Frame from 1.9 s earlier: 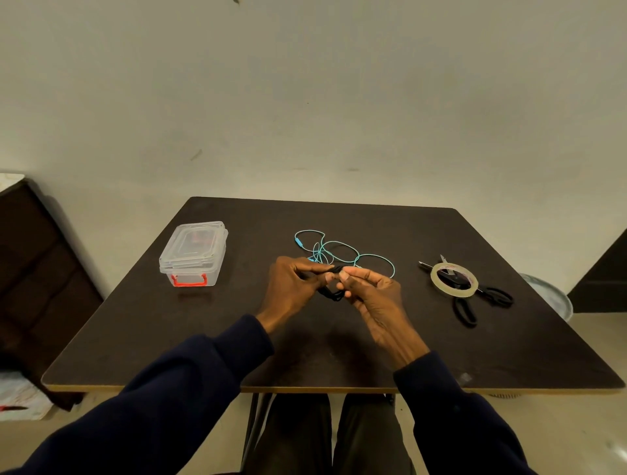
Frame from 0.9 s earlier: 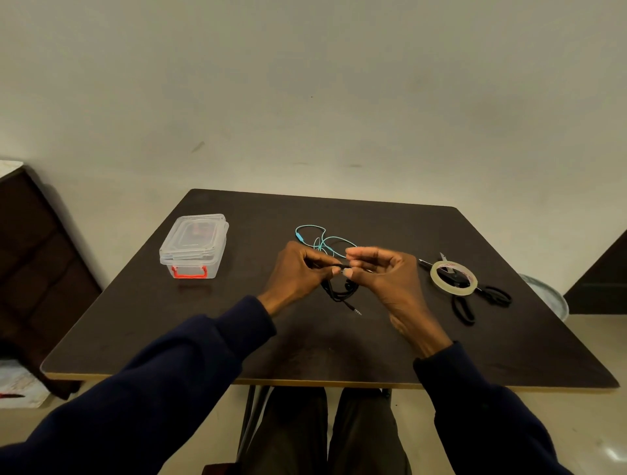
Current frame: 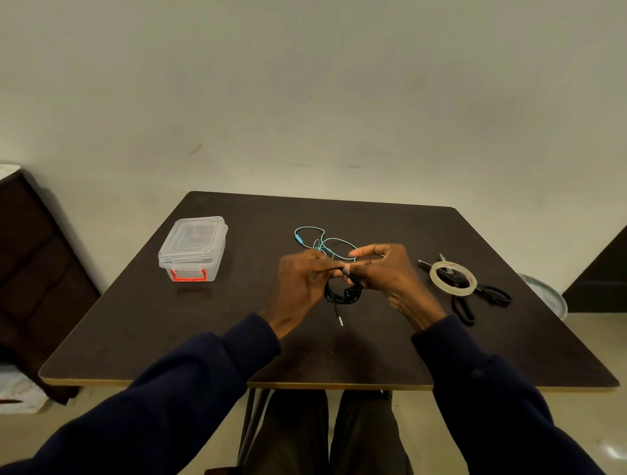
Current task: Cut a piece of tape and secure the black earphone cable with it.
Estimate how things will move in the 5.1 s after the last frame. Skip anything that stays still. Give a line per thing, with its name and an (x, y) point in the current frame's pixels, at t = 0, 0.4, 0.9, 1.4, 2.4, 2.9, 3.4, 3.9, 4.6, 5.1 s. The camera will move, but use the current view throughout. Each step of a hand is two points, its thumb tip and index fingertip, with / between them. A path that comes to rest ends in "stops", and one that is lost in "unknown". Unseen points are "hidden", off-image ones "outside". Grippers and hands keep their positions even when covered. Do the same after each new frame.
coiled black earphone cable: (343, 290) (344, 293) (339, 295) (336, 296) (337, 299) (332, 297) (335, 292) (332, 283) (334, 286) (330, 289)
left hand: (337, 269)/(342, 261) (340, 272)/(341, 267) (334, 273)/(333, 271) (337, 276)/(336, 277) (334, 287)/(334, 277) (328, 278)/(329, 279) (329, 276)/(329, 270) (319, 272)/(320, 267) (326, 272)/(326, 268) (325, 273)/(324, 269)
right hand: (344, 267)/(351, 257) (340, 273)/(341, 270) (342, 278)/(341, 268) (339, 296)/(343, 266) (342, 281)/(342, 278) (336, 280)/(333, 272) (341, 272)/(331, 269) (353, 287)/(339, 276) (339, 282)/(338, 279) (334, 295)/(332, 290)

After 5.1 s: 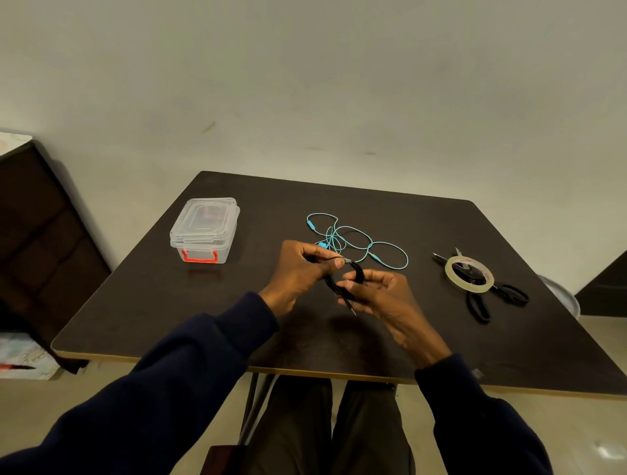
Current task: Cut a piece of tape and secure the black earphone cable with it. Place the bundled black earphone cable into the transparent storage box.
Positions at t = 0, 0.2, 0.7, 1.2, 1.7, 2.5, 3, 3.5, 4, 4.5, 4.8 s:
coiled black earphone cable: (344, 278) (341, 278) (346, 277) (347, 270) (336, 257) (358, 245) (372, 245) (383, 246) (403, 250) (408, 245) (387, 253)
transparent storage box with red latches: (205, 242) (205, 242) (205, 242) (205, 242) (205, 242) (228, 246) (302, 276) (343, 291) (353, 293) (352, 288) (352, 288)
transparent box lid: (205, 219) (205, 219) (205, 219) (205, 219) (205, 219) (227, 228) (305, 260) (344, 276) (356, 276) (346, 263) (298, 229)
left hand: (340, 262)/(339, 257) (336, 261)/(336, 258) (336, 261)/(336, 259) (339, 254)/(337, 253) (309, 243)/(308, 241) (215, 233)/(211, 236) (288, 264)/(288, 259) (336, 271)/(320, 250) (338, 304)/(338, 252) (324, 288)/(335, 243) (285, 258)/(286, 238)
right hand: (348, 284)/(345, 279) (360, 287)/(344, 276) (363, 287)/(351, 275) (364, 278)/(357, 272) (350, 266)/(354, 261) (374, 257)/(373, 254) (391, 256)/(390, 251) (401, 254)/(398, 249) (417, 259)/(418, 256) (419, 255)/(420, 253) (397, 258)/(397, 256)

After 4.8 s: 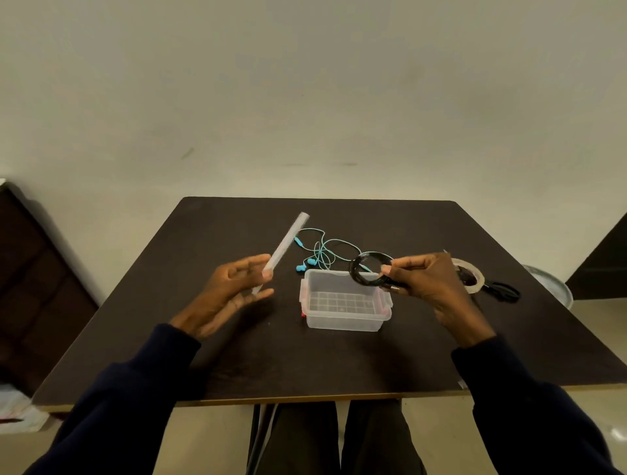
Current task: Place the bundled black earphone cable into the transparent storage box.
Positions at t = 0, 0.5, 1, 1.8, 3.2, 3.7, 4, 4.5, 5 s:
coiled black earphone cable: (371, 269) (326, 297) (328, 304) (243, 254) stops
transparent storage box with red latches: (346, 302) (346, 302) (346, 302) (346, 302) (333, 299) (297, 299) (283, 283) (250, 266) (259, 252)
transparent box lid: (282, 251) (287, 257) (288, 258) (289, 258) (237, 286) (230, 290) (221, 281) (194, 263) (203, 256)
left hand: (271, 282)/(272, 259) (285, 274)/(286, 269) (288, 274)/(290, 270) (291, 272)/(289, 271) (210, 287)/(219, 293) (188, 300)/(199, 302) (184, 289)/(194, 290) (156, 276)/(172, 278) (172, 267)/(181, 266)
right hand: (384, 270)/(385, 267) (332, 293)/(340, 299) (341, 292)/(348, 288) (373, 283)/(371, 285) (368, 286)/(369, 280) (332, 283)/(335, 278) (317, 270)/(319, 268) (282, 253)/(285, 253) (289, 240)/(292, 241)

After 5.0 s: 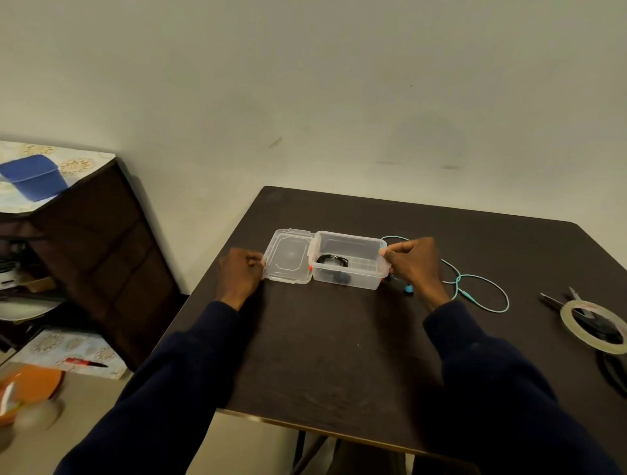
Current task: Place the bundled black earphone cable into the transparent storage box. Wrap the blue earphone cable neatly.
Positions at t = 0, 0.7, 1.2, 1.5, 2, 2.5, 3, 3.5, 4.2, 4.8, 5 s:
blue earphone cable: (452, 279) (452, 279) (452, 289) (466, 296) (464, 294) (469, 313) (465, 306) (479, 317) (501, 334) (472, 312) (480, 322)
left hand: (259, 263)/(267, 262) (318, 276)/(322, 280) (396, 306)/(401, 287) (417, 313)/(423, 281) (406, 291)/(412, 289) (423, 309)/(414, 294) (413, 295)/(408, 294) (418, 281)/(419, 278) (416, 290)/(433, 298) (405, 241)/(422, 220) (424, 266)/(444, 236)
right hand: (382, 251)/(385, 253) (432, 266)/(422, 261) (434, 305)/(422, 302) (433, 314)/(423, 307) (445, 314)/(432, 298) (491, 314)/(471, 290) (477, 292)/(467, 290) (415, 291)/(417, 282) (417, 270)/(410, 265) (396, 286)/(383, 287) (421, 277)/(413, 293)

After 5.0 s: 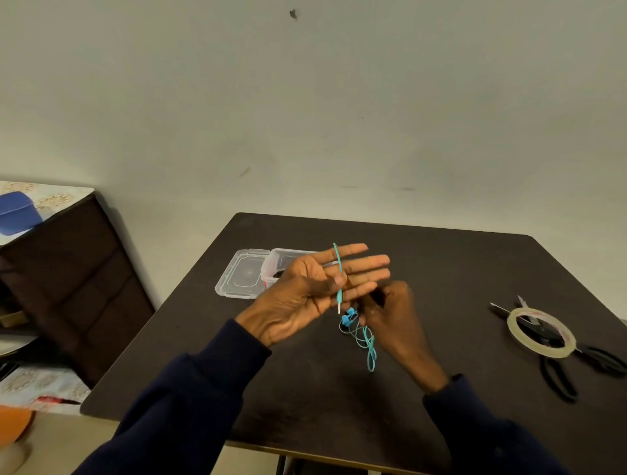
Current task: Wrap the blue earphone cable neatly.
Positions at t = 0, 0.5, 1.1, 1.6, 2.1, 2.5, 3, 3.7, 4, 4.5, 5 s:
blue earphone cable: (354, 321) (369, 309) (358, 316) (331, 326) (331, 315) (324, 317) (327, 311) (346, 323) (332, 309) (325, 315) (324, 314)
left hand: (350, 278)/(370, 250) (319, 241)/(335, 250) (274, 316)/(292, 312) (323, 298)/(327, 300) (251, 302)/(256, 306) (299, 292)/(305, 276) (280, 274)/(289, 286) (351, 304)/(357, 291) (315, 276)/(321, 282) (306, 288)/(317, 267) (313, 284)/(319, 288)
right hand: (359, 290)/(350, 305) (373, 279)/(367, 282) (388, 285)/(389, 285) (332, 297)/(334, 296) (395, 302)/(397, 308) (347, 304)/(346, 302) (383, 303)/(383, 306) (345, 287)/(346, 290) (384, 295)/(385, 298) (374, 277)/(373, 280) (359, 297)/(362, 300)

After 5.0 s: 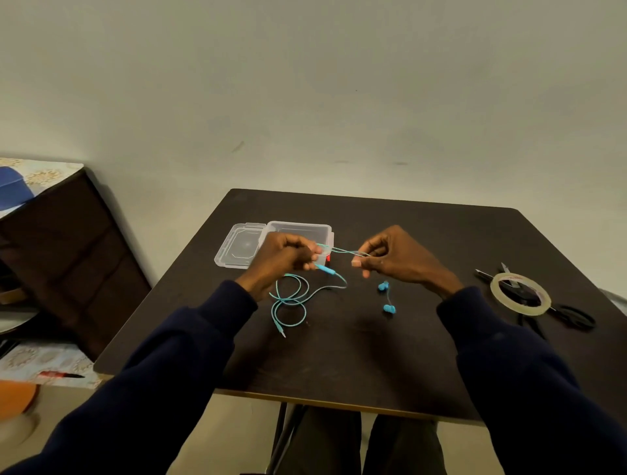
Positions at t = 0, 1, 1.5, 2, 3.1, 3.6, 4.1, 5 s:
blue earphone cable: (321, 279) (301, 291) (294, 292) (300, 290) (316, 279) (322, 294) (325, 292) (336, 293)
left hand: (310, 252)/(316, 256) (273, 308)/(275, 289) (274, 322)/(280, 314) (289, 295)/(290, 292) (315, 266)/(343, 279) (329, 269)/(358, 278) (331, 245)/(361, 230) (323, 250)/(350, 262)
right hand: (353, 261)/(356, 265) (365, 289)/(358, 275) (307, 314)/(303, 307) (303, 300)/(294, 280) (328, 265)/(322, 257) (335, 261)/(326, 254) (329, 275)/(320, 270) (344, 233)/(337, 227)

